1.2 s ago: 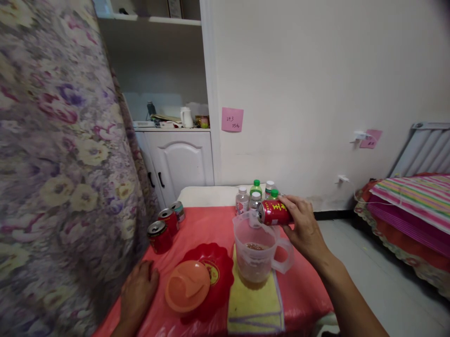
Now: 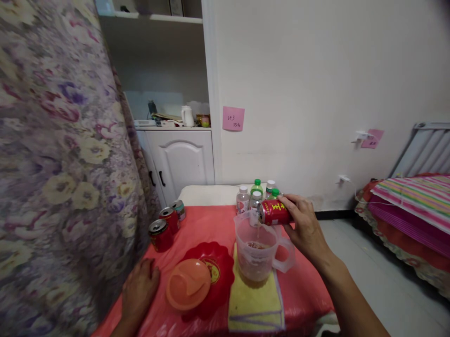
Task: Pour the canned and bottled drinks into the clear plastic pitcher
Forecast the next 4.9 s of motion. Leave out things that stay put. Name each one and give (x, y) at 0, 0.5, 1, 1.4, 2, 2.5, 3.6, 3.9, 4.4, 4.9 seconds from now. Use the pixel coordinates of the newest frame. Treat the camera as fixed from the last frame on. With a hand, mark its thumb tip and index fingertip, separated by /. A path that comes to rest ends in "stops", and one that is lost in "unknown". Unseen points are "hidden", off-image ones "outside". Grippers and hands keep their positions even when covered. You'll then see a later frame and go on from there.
left hand: (154, 266)/(153, 262) (155, 265)/(154, 261) (155, 265)/(154, 262) (155, 266)/(154, 261) (155, 265)/(154, 262) (155, 265)/(154, 262) (154, 265)/(153, 262) (151, 269)/(155, 265) (172, 267)/(172, 256) (265, 229)/(258, 201)

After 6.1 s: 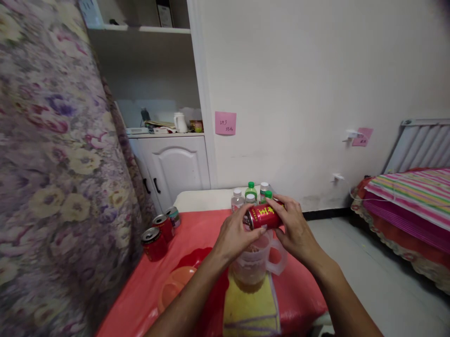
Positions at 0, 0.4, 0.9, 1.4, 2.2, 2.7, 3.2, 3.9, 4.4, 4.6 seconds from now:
red drink can with yellow characters: (266, 216) (268, 214) (267, 214) (271, 213) (276, 211) (277, 209) (272, 211) stops
left hand: (262, 230)/(256, 206) (262, 229)/(255, 205) (261, 228)/(254, 204) (231, 216)/(230, 207) (132, 287)/(132, 293) (133, 289)/(134, 294) stops
right hand: (280, 223)/(265, 201) (287, 213)/(288, 192) (280, 208)/(275, 204) (283, 207)/(279, 204) (289, 204)/(284, 199) (289, 204)/(285, 198) (283, 206)/(281, 199) (284, 208)/(282, 197) stops

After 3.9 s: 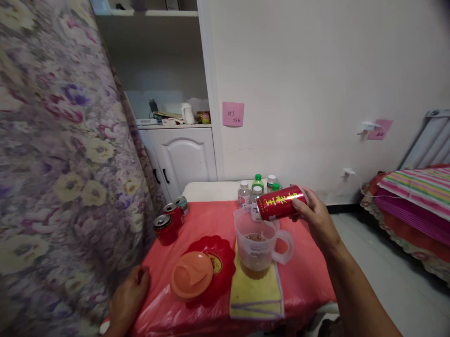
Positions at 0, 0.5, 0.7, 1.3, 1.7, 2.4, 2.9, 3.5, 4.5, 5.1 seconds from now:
red drink can with yellow characters: (281, 203) (278, 204) (278, 204) (277, 205) (277, 205) (276, 206) (274, 208) (271, 211) stops
right hand: (292, 199)/(290, 188) (289, 200)/(288, 189) (289, 200)/(288, 189) (286, 203)/(288, 188) (284, 204)/(288, 188) (280, 209)/(287, 187) (273, 215)/(281, 187) (269, 218)/(275, 189) stops

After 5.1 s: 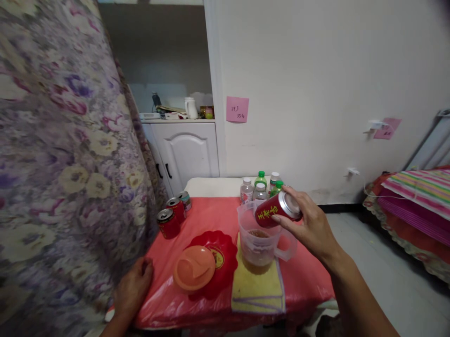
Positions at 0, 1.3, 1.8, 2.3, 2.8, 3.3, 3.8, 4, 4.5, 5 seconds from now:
red drink can with yellow characters: (277, 209) (276, 210) (275, 211) (274, 210) (277, 209) (280, 206) (283, 201) (274, 212) (254, 233) (144, 236)
left hand: (151, 260)/(151, 265) (151, 261)/(150, 267) (150, 260)/(150, 266) (147, 269)/(148, 269) (183, 278)/(180, 269) (224, 266)/(223, 258) (245, 246)/(235, 226) (260, 247)/(238, 215) (247, 256)/(219, 218) (143, 239)/(120, 232)
right hand: (276, 214)/(281, 188) (274, 216)/(280, 189) (274, 217)/(278, 190) (274, 215)/(279, 187) (276, 214)/(281, 187) (283, 207)/(288, 186) (306, 205)/(294, 187) (302, 216)/(288, 191) (278, 242)/(266, 211) (306, 206)/(300, 193)

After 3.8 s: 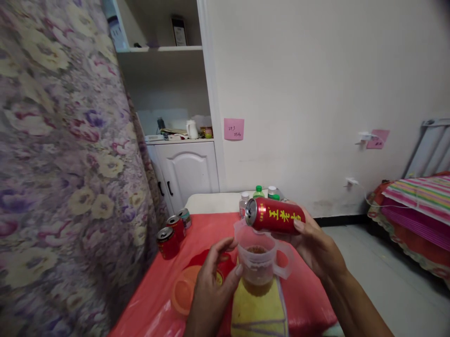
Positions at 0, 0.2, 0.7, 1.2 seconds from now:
red drink can with yellow characters: (276, 216) (267, 227) (246, 248) (146, 255)
left hand: (240, 262)/(232, 243) (252, 263)/(233, 231) (237, 271)/(215, 235) (144, 258)/(124, 252)
right hand: (296, 220)/(285, 202) (290, 231)/(280, 207) (267, 257)/(258, 227) (295, 221)/(292, 208)

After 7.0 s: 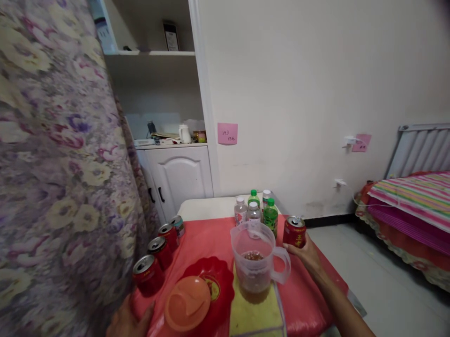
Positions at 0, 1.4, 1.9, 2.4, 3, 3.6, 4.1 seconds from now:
red drink can with yellow characters: (295, 234) (301, 195) (286, 203) (277, 212) (267, 216) (266, 218) (265, 220)
right hand: (284, 242)/(292, 229) (286, 209)/(299, 188) (281, 215)/(285, 192) (277, 223)/(275, 200) (272, 225)/(267, 204) (274, 226)/(265, 204) (276, 225)/(264, 204)

